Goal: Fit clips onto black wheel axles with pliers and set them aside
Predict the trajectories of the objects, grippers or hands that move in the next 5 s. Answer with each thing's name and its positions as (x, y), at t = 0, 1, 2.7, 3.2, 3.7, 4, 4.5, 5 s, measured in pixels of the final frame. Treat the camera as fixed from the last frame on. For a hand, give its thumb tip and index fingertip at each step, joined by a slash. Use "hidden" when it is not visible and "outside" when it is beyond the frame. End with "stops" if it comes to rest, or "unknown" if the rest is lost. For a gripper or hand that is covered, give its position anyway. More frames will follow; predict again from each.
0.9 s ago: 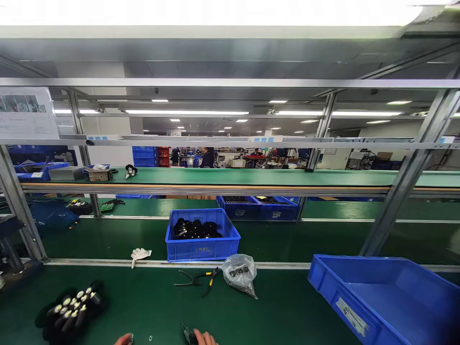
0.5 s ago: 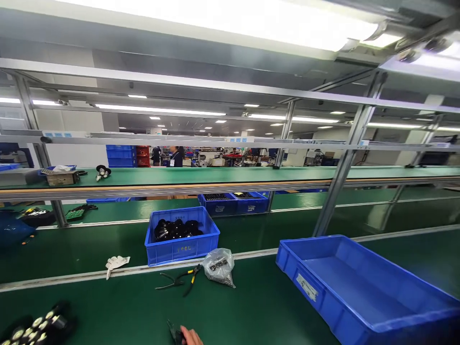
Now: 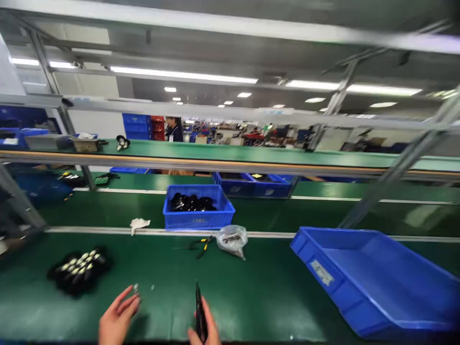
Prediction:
black-handled pliers: (201, 312) outside hidden hidden (189, 309) (161, 343) outside outside
black wheel with axle: hidden hidden hidden (100, 254) (108, 293) (119, 336) (117, 339) (113, 341)
small metal retaining clip: (136, 287) (147, 332) hidden hidden hidden (136, 327) (121, 334) (117, 335)
left hand: (141, 295)/(136, 287) (146, 324)/(139, 301) (110, 257)/(112, 248) (113, 250)/(110, 245) (105, 297)/(96, 279) (117, 343)/(101, 319) (111, 344)/(91, 332) outside/(85, 338)
right hand: (193, 316)/(198, 295) outside/(173, 326) unknown

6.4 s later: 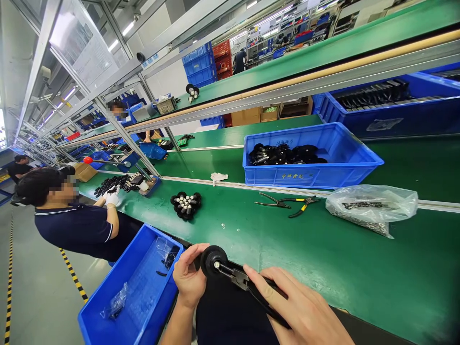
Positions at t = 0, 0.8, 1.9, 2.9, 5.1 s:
black-handled pliers: (249, 286) (236, 282) (244, 289) (247, 281) hidden
black wheel with axle: (214, 263) (214, 253) (216, 259) (218, 252) hidden
small metal retaining clip: (216, 265) (216, 254) (219, 261) (221, 254) hidden
left hand: (210, 259)/(196, 244) (210, 251)/(196, 241) (214, 254)/(202, 240) (215, 253)/(203, 233) (243, 189)/(235, 180)
right hand: (279, 298)/(245, 267) (251, 305)/(237, 268) (261, 305)/(243, 273) (261, 298)/(246, 264) unknown

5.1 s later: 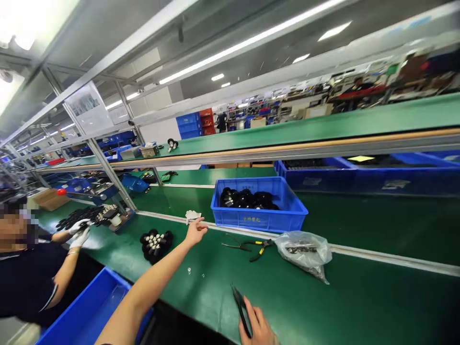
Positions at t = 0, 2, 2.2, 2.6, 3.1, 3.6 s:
black-handled pliers: hidden hidden (242, 313) outside (203, 342) (204, 342)
left hand: (210, 229)/(205, 219) (180, 288)/(184, 280) (199, 313)/(198, 308) (184, 305)/(181, 299) (179, 303)/(172, 303) (181, 304)/(173, 304)

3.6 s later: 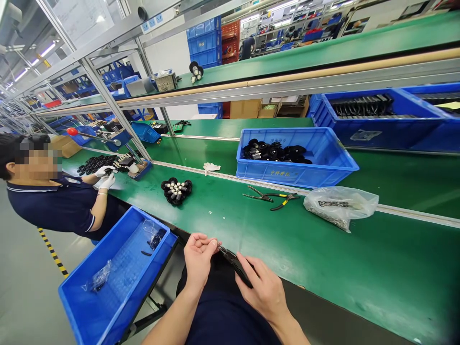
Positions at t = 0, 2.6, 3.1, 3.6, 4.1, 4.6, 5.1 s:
black-handled pliers: (236, 265) hidden (234, 273) stops
black wheel with axle: hidden (203, 240) (205, 255) (205, 256) (204, 258) (203, 259) (203, 252)
small metal retaining clip: (219, 246) hidden (208, 255) (207, 256) (208, 258) (207, 261) (207, 253)
left hand: (216, 239)/(206, 238) (205, 248)/(189, 234) (202, 256)/(199, 245) (200, 255)/(196, 242) (198, 256)/(196, 245) (195, 255)/(191, 249) (198, 246)/(187, 245)

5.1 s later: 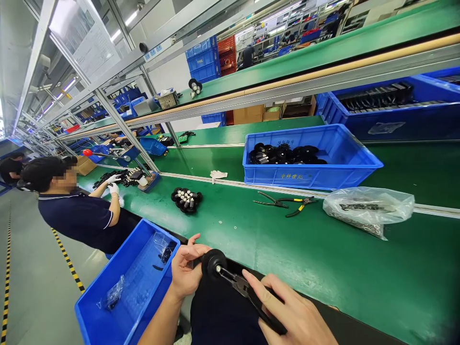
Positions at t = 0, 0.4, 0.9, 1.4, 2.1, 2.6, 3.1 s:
black wheel with axle: (214, 266) (214, 264) (213, 266) (216, 268) (222, 260) (252, 181) hidden
small metal retaining clip: (218, 268) (216, 266) (216, 268) (218, 270) (224, 260) hidden hidden
left hand: (208, 260)/(196, 259) (212, 262)/(199, 255) (212, 265)/(199, 257) (213, 264)/(201, 258) (221, 261)/(207, 251) (257, 183)/(248, 187) (236, 211)/(231, 204)
right hand: (270, 306)/(241, 272) (265, 308)/(240, 272) (262, 306)/(242, 274) (260, 306)/(240, 272) (251, 299)/(241, 265) unknown

